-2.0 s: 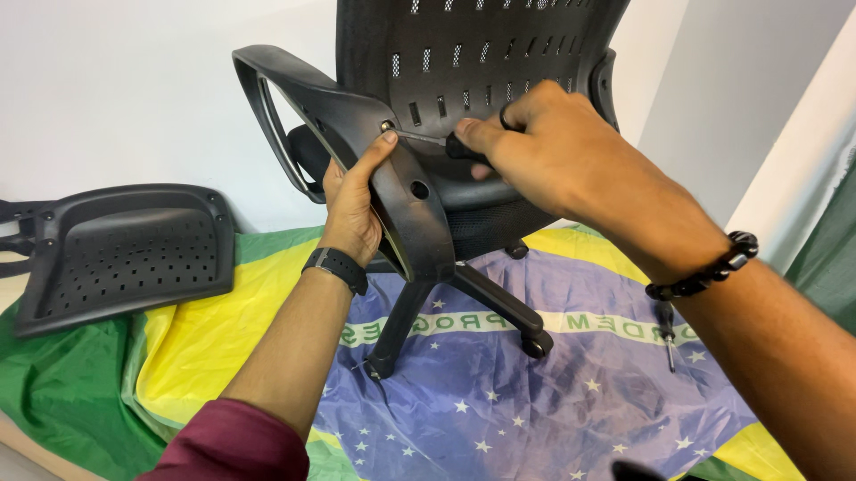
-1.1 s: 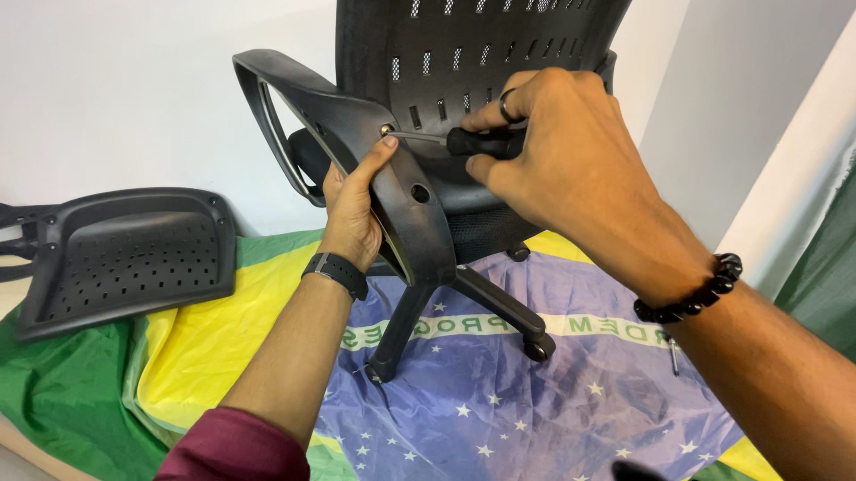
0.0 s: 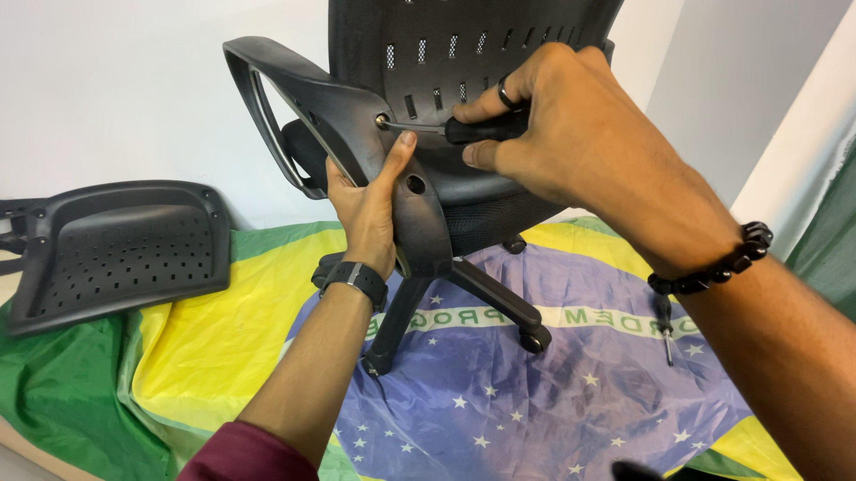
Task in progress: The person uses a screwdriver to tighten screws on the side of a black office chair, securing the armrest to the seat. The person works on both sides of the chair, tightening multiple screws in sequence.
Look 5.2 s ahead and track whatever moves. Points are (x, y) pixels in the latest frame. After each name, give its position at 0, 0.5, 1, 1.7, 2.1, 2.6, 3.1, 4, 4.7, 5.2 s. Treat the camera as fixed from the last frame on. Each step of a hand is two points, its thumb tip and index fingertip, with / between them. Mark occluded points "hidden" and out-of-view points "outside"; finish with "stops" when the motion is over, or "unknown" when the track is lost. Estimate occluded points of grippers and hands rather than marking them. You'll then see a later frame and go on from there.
black-handled screwdriver: (463, 131) (462, 135) (456, 141) (459, 134) (459, 136) (458, 136) (463, 138) (457, 142) (460, 154) (468, 151)
left hand: (408, 143)/(367, 137) (403, 144)/(374, 142) (406, 143)/(379, 143) (404, 142)/(378, 143) (405, 142)/(378, 144) (407, 141)/(382, 142) (409, 143)/(382, 145) (414, 109)/(431, 122) (404, 124)/(440, 114) (415, 116)/(422, 126)
right hand: (454, 150)/(449, 97) (472, 154)/(465, 109) (466, 157)/(475, 121) (474, 155)/(470, 108) (475, 146)/(490, 126) (474, 137)/(495, 129) (473, 141)/(504, 154) (451, 168)/(461, 111) (463, 181)/(479, 135) (481, 188)/(488, 137)

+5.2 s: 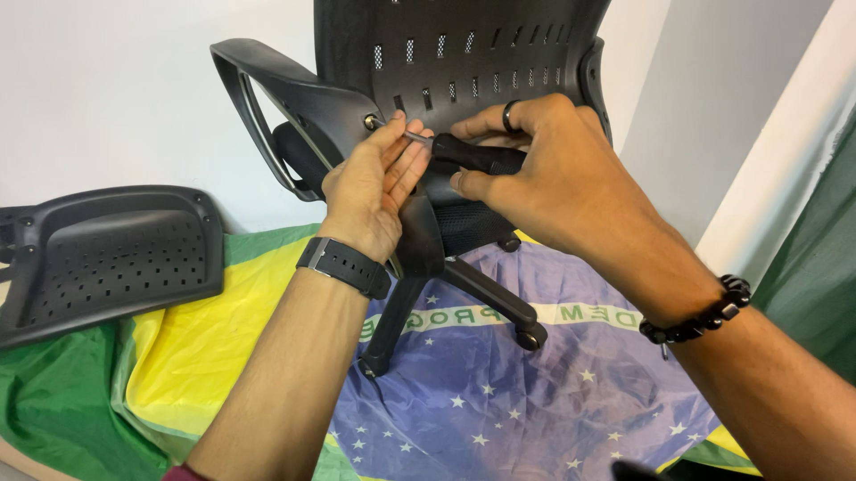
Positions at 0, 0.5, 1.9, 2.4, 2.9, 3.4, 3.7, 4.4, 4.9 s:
left hand: (399, 115)/(407, 125) (391, 121)/(407, 122) (380, 137)/(296, 128) stops
right hand: (465, 187)/(472, 135) (457, 184)/(464, 133) (464, 160)/(462, 123) (454, 150)/(461, 113) (468, 134)/(486, 123) (462, 153)/(487, 146) (455, 145)/(461, 111) (462, 152)/(464, 114) (453, 154)/(461, 119)

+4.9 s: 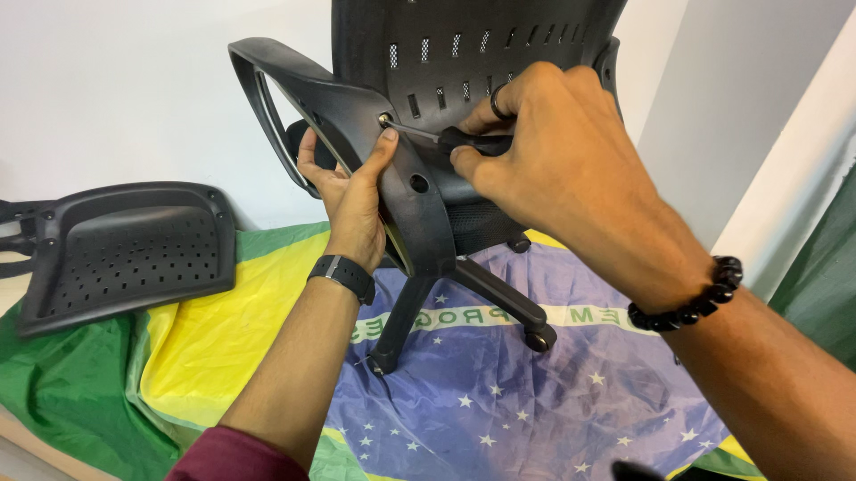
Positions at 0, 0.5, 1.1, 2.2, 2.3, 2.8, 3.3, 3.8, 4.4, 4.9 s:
black-handled screwdriver: (456, 142) (461, 141) (464, 133) (505, 224) (512, 231) (500, 232) (491, 219) (483, 212) (490, 212) (492, 215)
left hand: (391, 138)/(314, 127) (392, 139)/(315, 129) (385, 132)/(297, 126) (382, 159)/(369, 163) (399, 173)/(396, 172) (421, 198)/(397, 175) (421, 195)/(399, 174) stops
right hand: (467, 154)/(476, 120) (475, 151)/(497, 148) (467, 135)/(488, 124) (513, 225)/(512, 256) (516, 228)/(514, 264) (502, 221)/(493, 266) (506, 206)/(498, 250) (481, 217)/(477, 234) (486, 229)/(480, 197) (512, 208)/(510, 244)

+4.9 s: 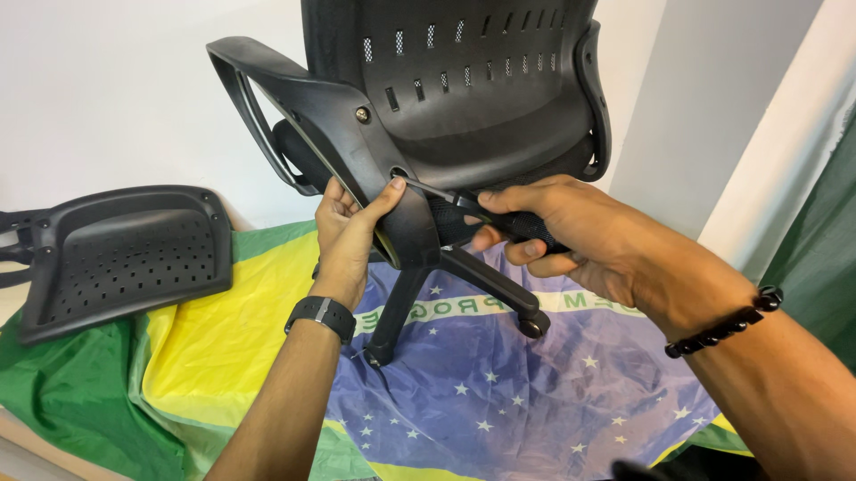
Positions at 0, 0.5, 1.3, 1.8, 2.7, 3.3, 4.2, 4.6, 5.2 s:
right hand: (492, 197)/(493, 234) (451, 219)/(446, 187) (457, 230)/(457, 192) (470, 220)/(459, 206) (473, 223)/(494, 201) (477, 200)/(479, 223) (471, 220)/(479, 242) (477, 215)/(463, 224) (481, 205)/(481, 226)

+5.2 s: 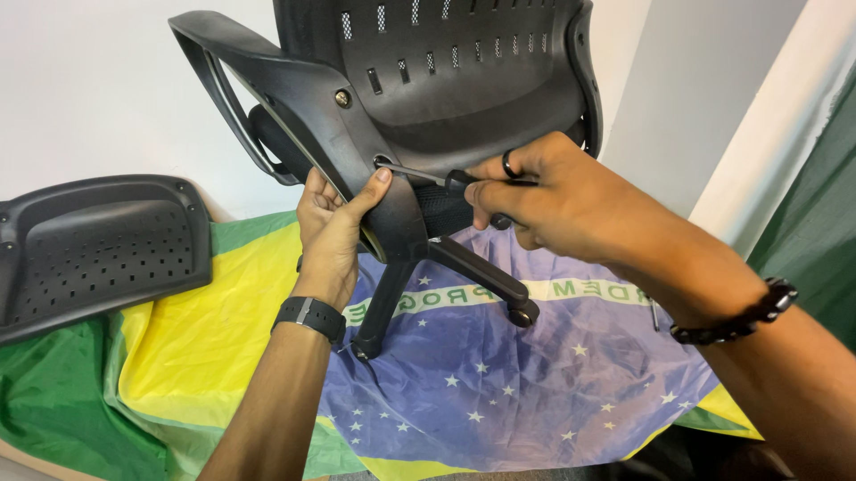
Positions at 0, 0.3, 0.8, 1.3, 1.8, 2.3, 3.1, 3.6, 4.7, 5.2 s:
right hand: (469, 194)/(469, 216) (466, 229)/(464, 182) (467, 183)/(468, 230) (449, 216)/(443, 173) (488, 213)/(473, 175) (466, 187)/(466, 222) (465, 178)/(456, 183) (464, 211)/(482, 186) (477, 189)/(481, 230) (451, 214)/(470, 181)

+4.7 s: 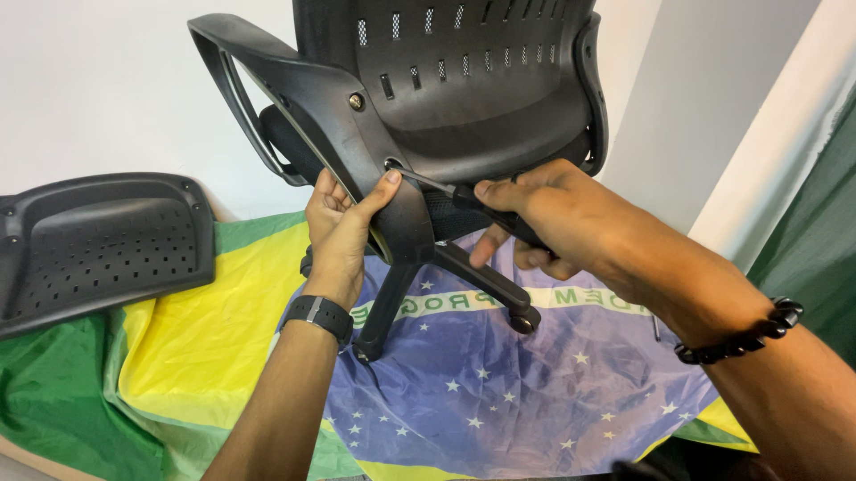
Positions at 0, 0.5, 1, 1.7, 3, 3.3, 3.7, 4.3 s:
black-handled screwdriver: (469, 195) (463, 191) (458, 182) (455, 186) (448, 183) stops
right hand: (487, 193)/(489, 234) (461, 217)/(480, 186) (462, 182)/(462, 208) (452, 186)/(454, 219) (435, 207)/(446, 179) (459, 162)/(451, 214) (474, 213)/(473, 179) (473, 153)/(447, 172)

